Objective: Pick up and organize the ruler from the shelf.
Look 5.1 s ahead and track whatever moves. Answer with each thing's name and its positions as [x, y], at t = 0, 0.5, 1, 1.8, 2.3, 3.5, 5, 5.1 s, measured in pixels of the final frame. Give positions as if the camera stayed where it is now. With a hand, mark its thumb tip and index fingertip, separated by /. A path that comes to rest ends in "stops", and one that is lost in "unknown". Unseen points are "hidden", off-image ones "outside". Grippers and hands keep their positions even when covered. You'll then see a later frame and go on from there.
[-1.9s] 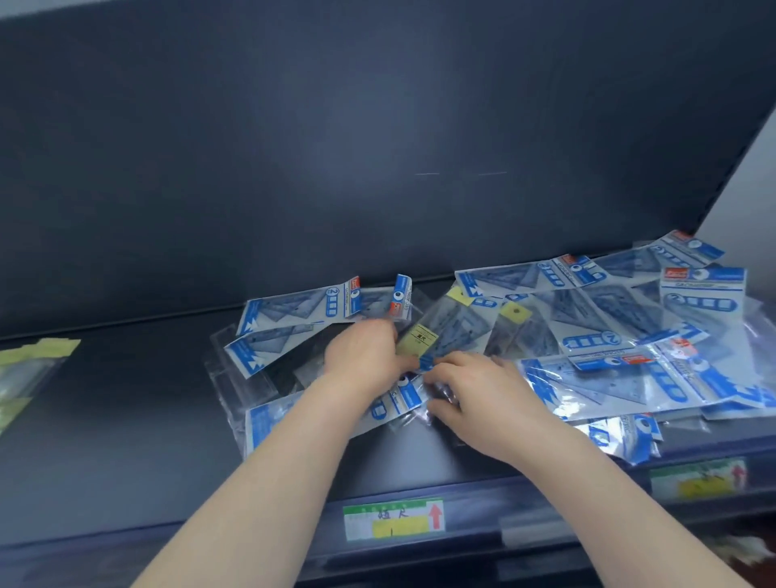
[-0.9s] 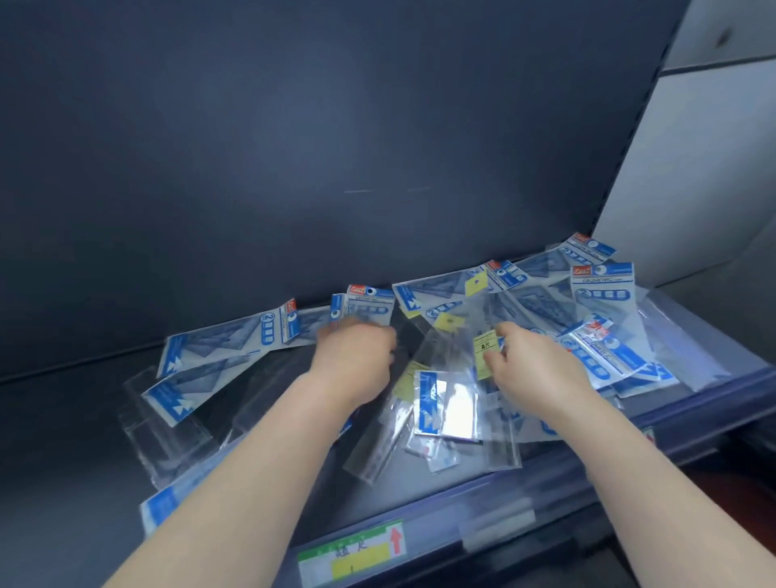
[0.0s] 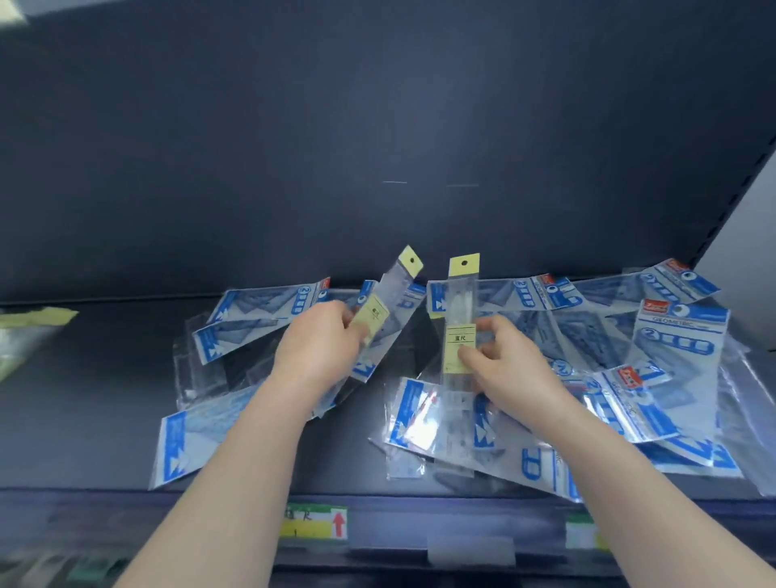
ruler in yellow-labelled sleeve: [460, 358] [293, 328] outside outside hidden hidden hidden hidden
ruler in yellow-labelled sleeve: [367, 325] [294, 330] outside outside hidden hidden hidden hidden
blue triangle ruler pack: hidden hidden hidden hidden [558, 415] [549, 414] [614, 424] [614, 424]
left hand: [360, 322]/[352, 334] [292, 334]/[283, 353] outside [177, 343]/[187, 328] [450, 324]/[462, 297] [427, 326]/[438, 302] [440, 353]/[424, 342] [446, 324]/[429, 331]
right hand: [460, 343]/[464, 324] [307, 325]/[311, 313] [49, 399]/[56, 387] [177, 372]/[190, 359] [465, 363]/[468, 353] [468, 343]/[463, 339] [475, 368]/[467, 353] [465, 350]/[458, 339]

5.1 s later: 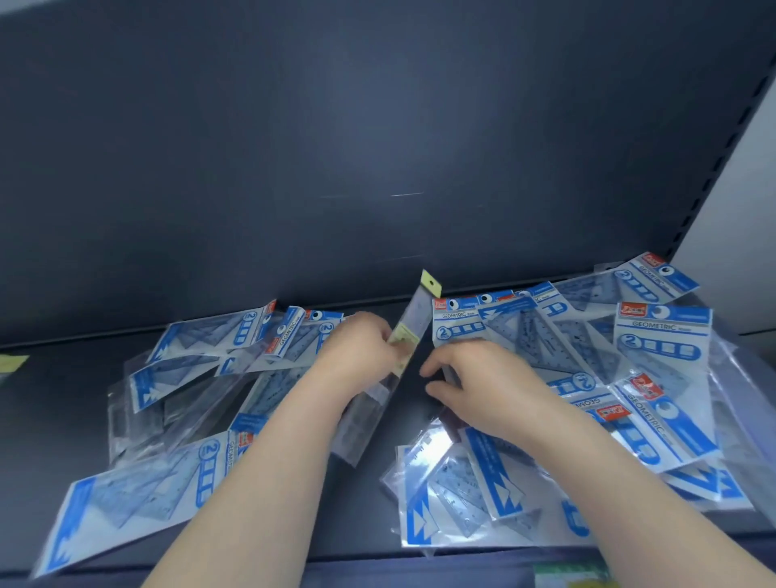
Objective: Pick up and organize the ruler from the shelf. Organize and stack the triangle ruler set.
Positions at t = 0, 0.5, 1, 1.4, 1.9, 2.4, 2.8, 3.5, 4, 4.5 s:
ruler in yellow-labelled sleeve: [390, 364] [361, 318] [208, 348] outside outside outside hidden hidden hidden hidden
ruler in clear sleeve: hidden [317, 440] hidden hidden hidden hidden hidden [310, 432] [310, 433] [343, 428]
ruler in clear sleeve: hidden hidden hidden hidden hidden hidden [328, 439] hidden hidden [438, 435]
blue triangle ruler pack: [281, 378] [287, 384] [243, 406] [198, 427] [203, 421] [207, 414] [253, 396] hidden hidden hidden
blue triangle ruler pack: [200, 367] [212, 364] [242, 362] [264, 361] [264, 361] [249, 365] [236, 368] [279, 361] stops
left hand: [406, 346]/[385, 356] [276, 353]/[271, 324] [236, 342]/[245, 358] outside outside [181, 408]/[205, 365] [288, 398]/[297, 341] [341, 409]/[323, 372] [337, 393]/[317, 396] [362, 439]/[339, 398]
right hand: [422, 378]/[417, 364] [371, 354]/[368, 340] [239, 365]/[250, 328] [22, 433]/[27, 411] outside [245, 438]/[238, 416] [360, 448]/[341, 413] [415, 437]/[400, 431] [412, 431]/[408, 413] [396, 455]/[450, 381]

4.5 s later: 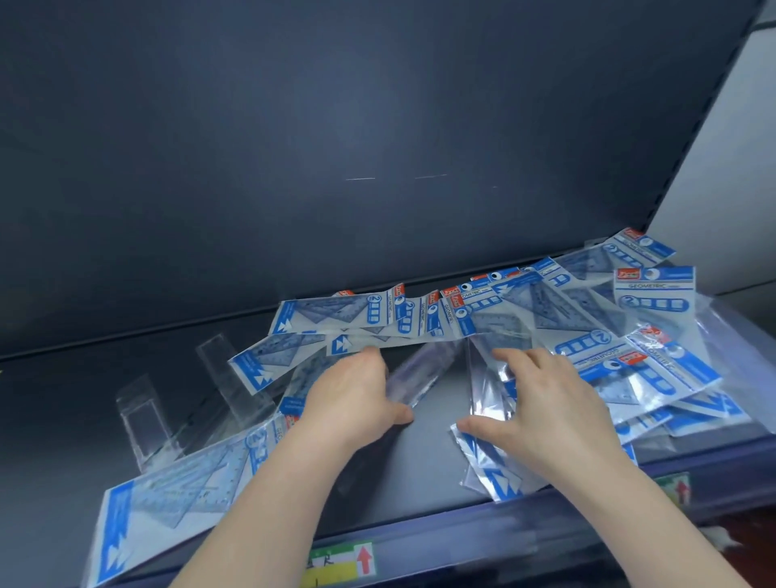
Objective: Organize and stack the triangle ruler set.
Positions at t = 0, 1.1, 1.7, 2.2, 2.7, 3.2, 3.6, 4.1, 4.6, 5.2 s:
ruler in clear sleeve: [394, 400] [368, 335] [261, 369] [60, 405] [10, 450] [8, 463] stops
ruler in clear sleeve: [489, 394] [441, 333] [282, 358] [72, 397] [11, 447] [2, 465] [2, 465] [2, 465] [2, 465] hidden
ruler in clear sleeve: [148, 429] [148, 429] [148, 429] [145, 427] [142, 425] [162, 430] [177, 404] [192, 395] [122, 370] [48, 406]
ruler in clear sleeve: [230, 379] [230, 379] [230, 379] [230, 379] [230, 379] [217, 373] [235, 379] [262, 408] [158, 420] [131, 412]
left hand: [411, 409]/[381, 374] [374, 356]/[376, 291] [268, 382]/[267, 330] [74, 385]/[79, 394] [34, 445]/[39, 413] [151, 389]/[118, 362] [189, 390]/[116, 327] [236, 414]/[218, 345] [110, 386]/[88, 395] [48, 412]/[33, 417]
right hand: [454, 416]/[490, 345] [457, 364]/[448, 346] [289, 386]/[269, 359] [103, 402]/[113, 372] [128, 451]/[164, 398] [183, 377]/[193, 372] [263, 403]/[277, 368] [295, 404]/[270, 371] [227, 390]/[221, 367] [143, 445]/[177, 409]

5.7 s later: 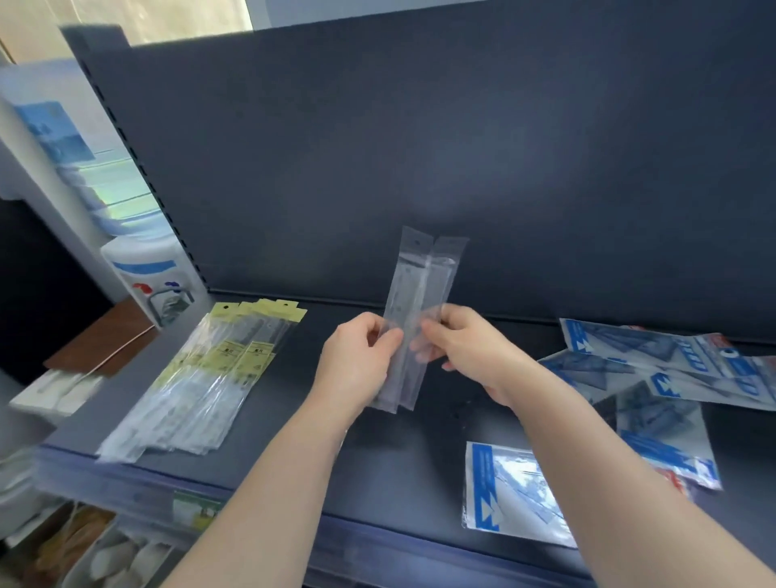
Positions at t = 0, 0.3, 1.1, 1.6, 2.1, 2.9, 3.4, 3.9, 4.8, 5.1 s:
ruler in clear sleeve: [401, 319] [364, 357] [358, 384] [358, 384] [358, 384] hidden hidden hidden hidden hidden
ruler in clear sleeve: [430, 321] [368, 359] [361, 385] [361, 385] [361, 385] hidden hidden hidden hidden hidden
short transparent ruler: hidden hidden hidden [521, 375] [580, 360] [611, 330] [583, 357] [585, 344] [569, 293] [559, 286]
ruler in clear sleeve: hidden hidden hidden [589, 423] [589, 423] hidden hidden [678, 458] [671, 343] [658, 337]
blue triangle ruler pack: hidden hidden [660, 424] [688, 420] [691, 428] [696, 443] stops
blue triangle ruler pack: [612, 370] [612, 370] [618, 382] [701, 392] hidden hidden hidden hidden hidden hidden
left hand: [396, 328]/[396, 334] [363, 351]/[348, 351] [528, 403]/[508, 368] [513, 389]/[498, 387] [563, 356]/[542, 336] [597, 280]/[588, 294] [586, 340]/[588, 351] [585, 336]/[585, 340] [567, 281]/[572, 293] [557, 276]/[564, 287]
right hand: [424, 320]/[412, 330] [394, 369]/[406, 353] [562, 398]/[551, 367] [661, 406]/[635, 388] [635, 366]/[630, 363] [638, 358]/[645, 368] [635, 370]/[636, 389] [636, 420]/[634, 420] [664, 358]/[655, 366] [653, 352]/[643, 362]

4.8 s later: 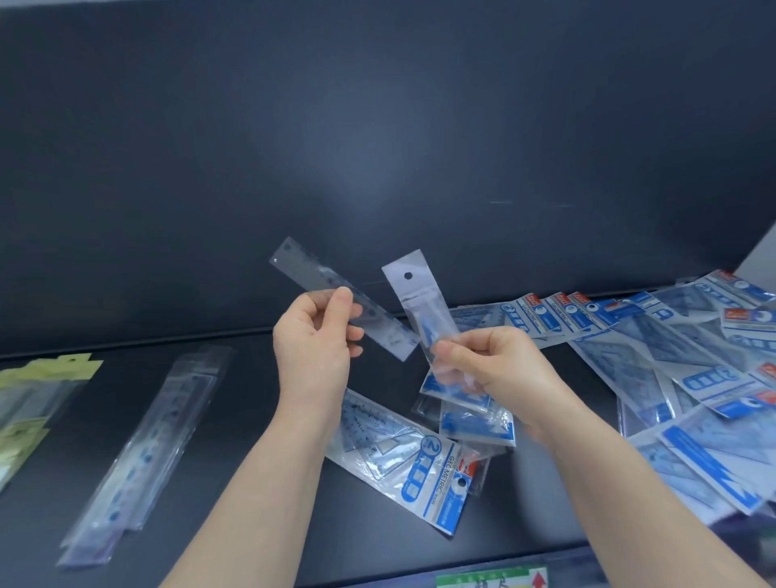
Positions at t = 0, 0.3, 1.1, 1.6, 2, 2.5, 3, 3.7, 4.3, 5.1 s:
short transparent ruler: [344, 299] [332, 296] [400, 337] [417, 348] [252, 389] [162, 437] hidden hidden hidden hidden
ruler in clear sleeve: [436, 330] [427, 326] [414, 330] [420, 332] [257, 376] [170, 433] [153, 445] stops
ruler in clear sleeve: hidden hidden hidden hidden hidden hidden hidden hidden [500, 453] [527, 451]
blue triangle ruler pack: [479, 406] [479, 406] [479, 406] [479, 406] [479, 406] [479, 406] [469, 406] [495, 426] [465, 403] [467, 395]
blue triangle ruler pack: hidden hidden hidden hidden [471, 368] [471, 368] [474, 371] [480, 392] [427, 362] [422, 365]
left hand: [340, 289]/[348, 299] [328, 285]/[337, 296] [389, 335]/[402, 336] [397, 341]/[398, 360] [236, 376]/[244, 389] [208, 392]/[205, 375] [444, 378]/[443, 353] [521, 394]/[497, 348] [474, 386]/[480, 367] [559, 452]/[521, 435]
right hand: [434, 344]/[431, 352] [425, 341]/[422, 350] [419, 315]/[397, 331] [411, 306]/[396, 310] [255, 357]/[263, 335] [237, 411]/[233, 397] [490, 407]/[459, 370] [584, 416]/[541, 418] [578, 421]/[537, 422] [613, 441]/[579, 446]

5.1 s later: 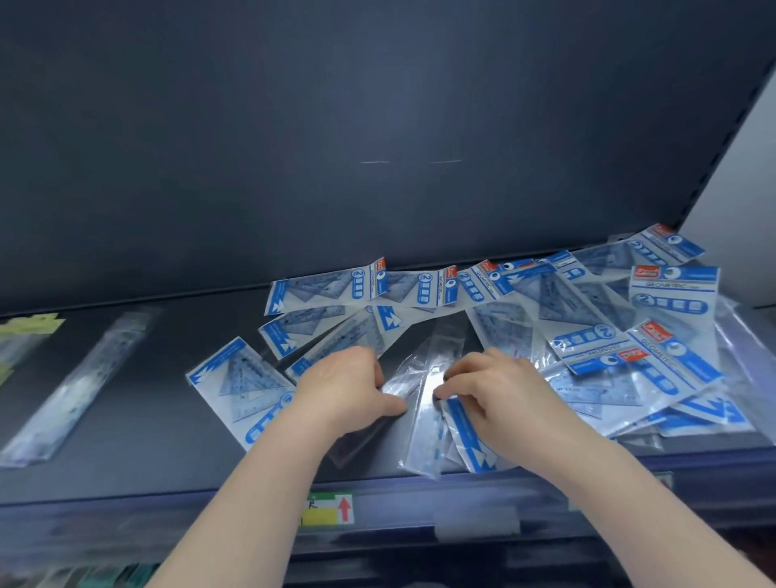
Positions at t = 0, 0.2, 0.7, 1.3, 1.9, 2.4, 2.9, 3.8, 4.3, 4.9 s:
ruler in clear sleeve: [386, 400] [381, 399] [422, 393] [376, 349] [108, 372] [107, 382] [107, 382] hidden hidden hidden
ruler in clear sleeve: [433, 400] [433, 400] [431, 382] [383, 344] [118, 367] [112, 385] [112, 385] hidden hidden hidden
ruler in clear sleeve: hidden hidden hidden hidden hidden hidden hidden [490, 349] [458, 264] [476, 333]
blue triangle ruler pack: [249, 398] [249, 398] [249, 398] [249, 398] [249, 398] [252, 391] [267, 380] stops
blue triangle ruler pack: [343, 346] [343, 346] [343, 346] [343, 346] [343, 346] [343, 346] [321, 348] [373, 330] stops
blue triangle ruler pack: [624, 386] [624, 386] [624, 386] [624, 386] [624, 386] [624, 386] [624, 386] [602, 398] [588, 397] [494, 386]
left hand: [406, 400]/[377, 384] [398, 401]/[374, 382] [452, 388]/[403, 356] [379, 361]/[361, 356] [101, 377]/[76, 356] [177, 357]/[178, 329] [343, 357]/[360, 326] [512, 340]/[469, 344] [468, 245]/[458, 255] [490, 301]/[489, 284]
right hand: [462, 392]/[428, 396] [462, 389]/[424, 393] [493, 379]/[462, 374] [404, 377]/[387, 367] [165, 407]/[154, 396] [170, 390]/[168, 380] [425, 407]/[405, 385] [523, 384]/[532, 366] [570, 361]/[559, 352] [600, 339]/[586, 325]

